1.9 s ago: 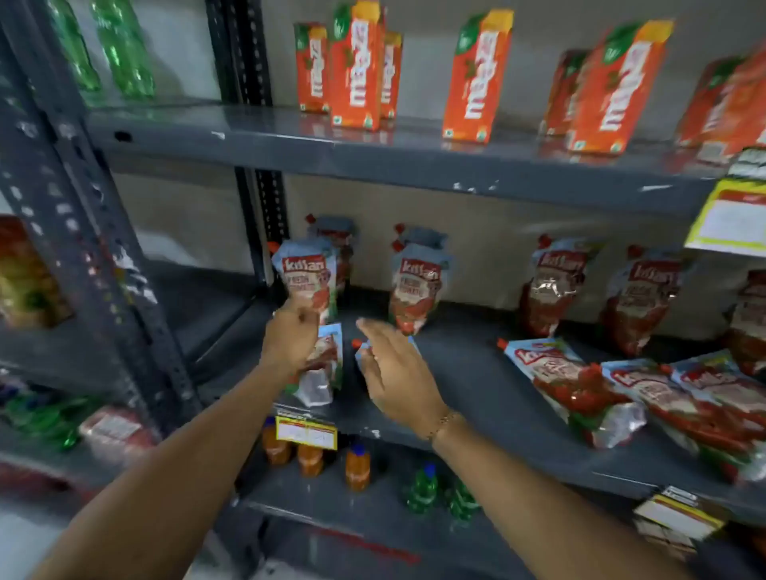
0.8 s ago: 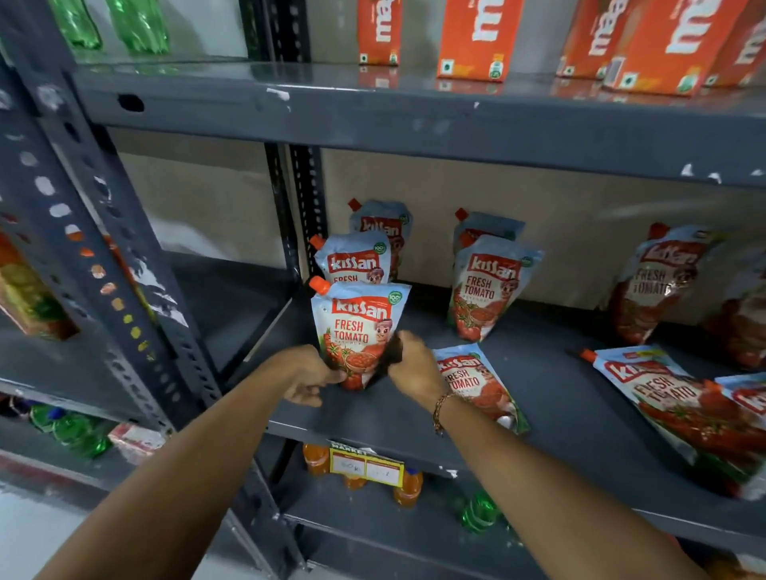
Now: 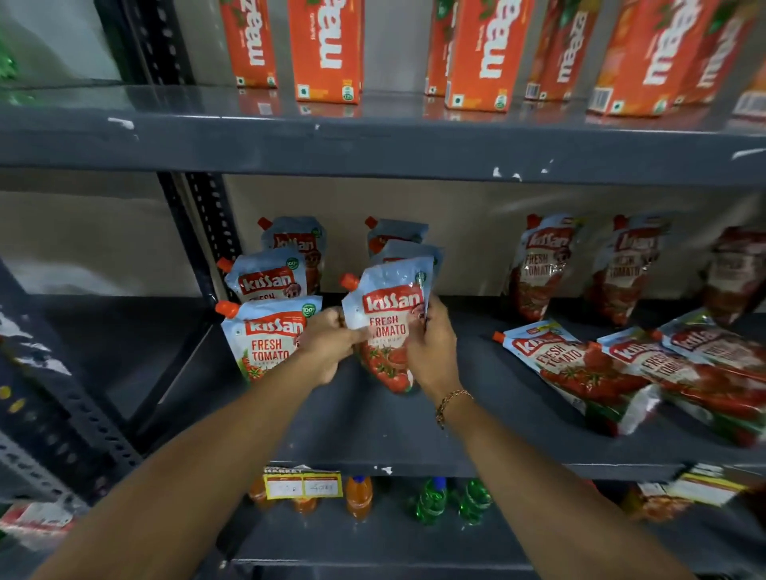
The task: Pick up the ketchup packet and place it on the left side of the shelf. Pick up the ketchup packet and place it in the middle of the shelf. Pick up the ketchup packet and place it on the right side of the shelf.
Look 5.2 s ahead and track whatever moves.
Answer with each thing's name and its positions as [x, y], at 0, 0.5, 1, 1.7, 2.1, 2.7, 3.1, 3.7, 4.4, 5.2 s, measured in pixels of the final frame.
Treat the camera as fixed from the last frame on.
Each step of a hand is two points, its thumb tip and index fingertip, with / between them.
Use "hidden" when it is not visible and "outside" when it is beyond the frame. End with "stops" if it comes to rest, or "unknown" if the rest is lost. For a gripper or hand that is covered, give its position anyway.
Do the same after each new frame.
small Kissan ketchup pouch: [390, 324] [384, 344] stops
large Kissan ketchup pouch: [577, 374] [577, 374] [563, 372] [577, 327] [590, 324] stops
large Kissan ketchup pouch: [676, 379] [676, 379] [676, 379] [676, 379] [720, 374] [718, 353] [711, 327] [707, 321] stops
large Kissan ketchup pouch: [722, 352] [722, 352] [722, 352] [722, 352] [722, 352] [722, 352] [722, 352] [714, 361] [759, 334] outside
left hand: [376, 334]/[370, 319] [455, 398]/[439, 420] [560, 356]/[564, 369] [547, 322]/[543, 319] [616, 358]/[615, 359] [679, 365]/[669, 355] [647, 336]/[626, 328] [734, 374]/[705, 370] outside/[750, 339] outside
right hand: [412, 317]/[417, 301] [471, 348]/[456, 328] [592, 352]/[594, 348] [607, 335]/[602, 340] [685, 349]/[680, 343] [707, 338]/[706, 347] [710, 336]/[705, 349] outside outside outside

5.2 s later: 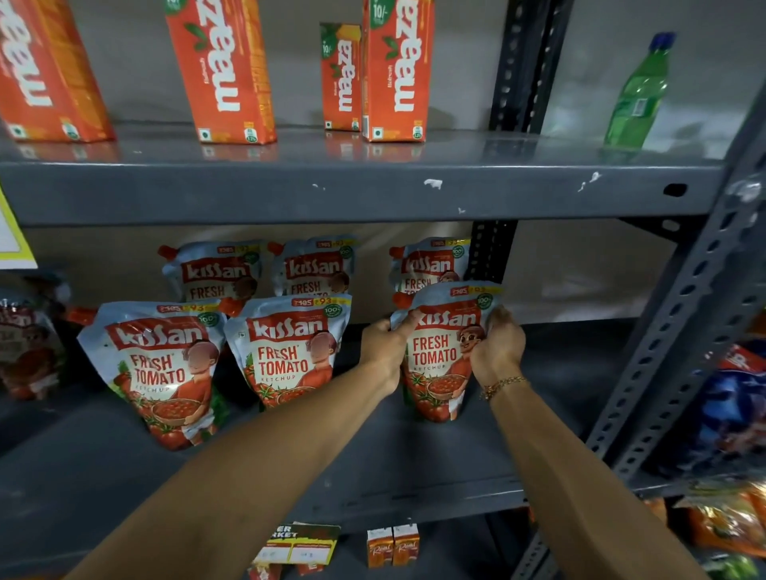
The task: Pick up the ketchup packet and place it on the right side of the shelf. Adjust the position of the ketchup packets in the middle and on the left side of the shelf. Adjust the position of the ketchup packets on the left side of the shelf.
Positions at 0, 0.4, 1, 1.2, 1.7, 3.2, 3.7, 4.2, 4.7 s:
large Kissan ketchup pouch: [159, 371] [159, 371] [159, 371] [159, 371] [159, 371] [171, 370] [190, 372] [203, 366] [223, 370]
large Kissan ketchup pouch: [287, 352] [287, 352] [287, 352] [294, 358] [305, 357] [334, 358] stops
large Kissan ketchup pouch: [442, 349] [455, 349] [458, 351] [458, 351] [458, 351] [458, 351] [458, 351] [458, 351] hidden
left hand: [421, 311]/[421, 320] [438, 313]/[437, 316] [312, 363]/[322, 376] [259, 347]/[268, 377] [271, 312]/[278, 335] [116, 327]/[136, 351] [134, 330]/[150, 357] [64, 366]/[121, 372] outside
right hand: [488, 310]/[480, 305] [504, 312]/[496, 308] [387, 348]/[380, 355] [348, 328]/[341, 319] [357, 318]/[344, 314] [223, 338]/[208, 334] [237, 329]/[219, 325] [232, 361]/[236, 377] outside

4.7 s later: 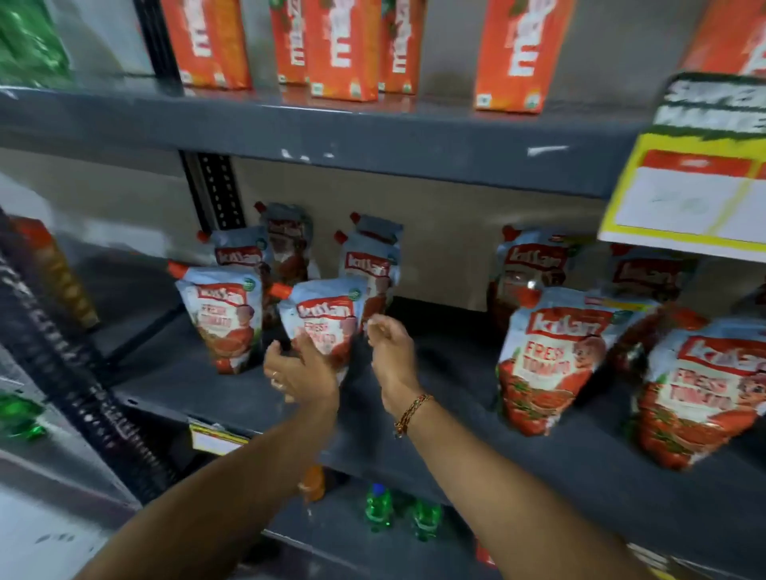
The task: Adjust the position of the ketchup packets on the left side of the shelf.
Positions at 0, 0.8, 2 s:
small Kissan ketchup pouch: [326, 325] [350, 332] [339, 327]
left hand: [295, 333]/[278, 344] [322, 295]/[329, 314] [179, 271]/[198, 295]
right hand: [372, 322]/[364, 319] [382, 320]/[370, 320] [247, 301]/[228, 294]

